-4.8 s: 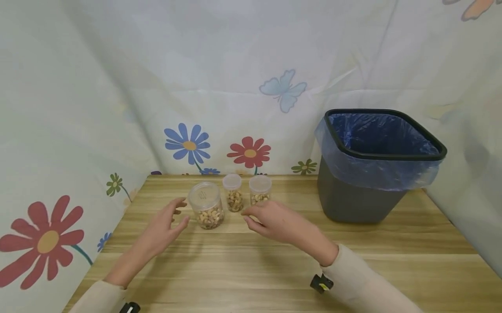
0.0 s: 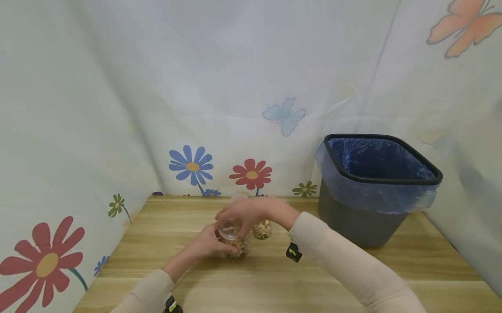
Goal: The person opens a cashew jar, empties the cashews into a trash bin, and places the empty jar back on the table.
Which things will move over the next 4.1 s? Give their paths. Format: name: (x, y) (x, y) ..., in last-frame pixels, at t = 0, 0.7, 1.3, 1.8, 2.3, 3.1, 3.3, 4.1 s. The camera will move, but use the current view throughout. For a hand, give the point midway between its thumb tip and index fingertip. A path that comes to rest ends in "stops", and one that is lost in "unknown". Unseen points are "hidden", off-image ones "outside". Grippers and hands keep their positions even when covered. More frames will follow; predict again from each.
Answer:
wide clear plastic cashew jar: (234, 239) (245, 239) (249, 234) (248, 238) (249, 238) (247, 237) stops
wide clear jar lid: (230, 227) (242, 226) (246, 220) (246, 223) (246, 223) (249, 217) (251, 216) (277, 217)
left hand: (233, 233) (242, 234) stops
right hand: (222, 232) (228, 216) (238, 226) (231, 217) (234, 226) (241, 224) (245, 223) (268, 221)

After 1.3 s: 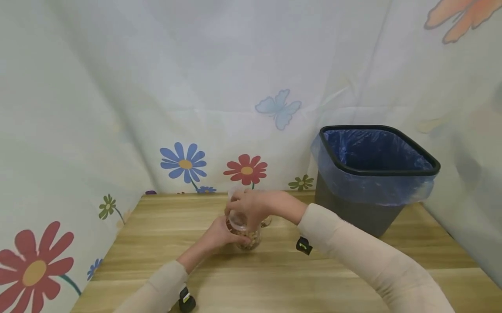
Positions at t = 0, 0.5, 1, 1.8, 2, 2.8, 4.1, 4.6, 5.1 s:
wide clear jar lid: (242, 218) (241, 221) (241, 221) (244, 215) (246, 214) (273, 214) (285, 234) stops
right hand: (234, 224) (226, 216) (229, 225) (236, 222) (240, 221) (263, 218) (282, 232) stops

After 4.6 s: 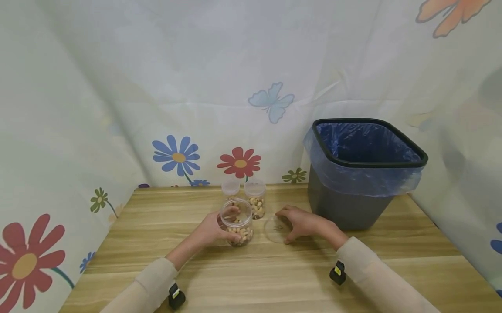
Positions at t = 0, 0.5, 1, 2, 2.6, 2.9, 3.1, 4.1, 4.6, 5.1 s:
wide clear plastic cashew jar: (237, 223) (237, 223) (237, 224) (238, 224) (238, 223) (238, 224) (238, 224) (246, 210) (262, 162) (252, 140)
left hand: (236, 222) (236, 222) (236, 222) (236, 221) (236, 221) (236, 222) (237, 222) (246, 206) (263, 162) (249, 142)
right hand: (274, 226) (275, 226) (279, 209) (392, 137) (414, 147) (409, 151) (404, 156) (402, 158) (402, 158) (406, 154)

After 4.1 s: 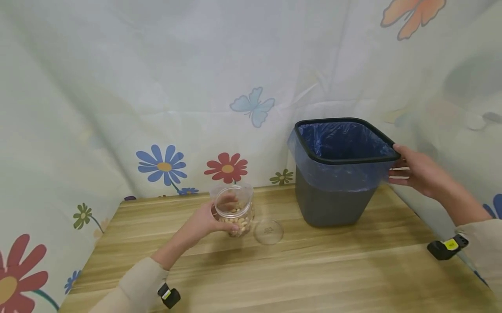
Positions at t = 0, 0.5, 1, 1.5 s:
wide clear plastic cashew jar: (235, 213) (246, 164) (235, 143) (242, 125)
left hand: (234, 210) (247, 164) (232, 145) (238, 128)

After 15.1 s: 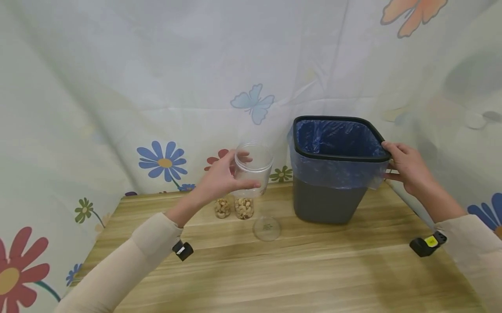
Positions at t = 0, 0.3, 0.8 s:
wide clear plastic cashew jar: (252, 170) (248, 190) (242, 208)
left hand: (251, 169) (247, 186) (241, 206)

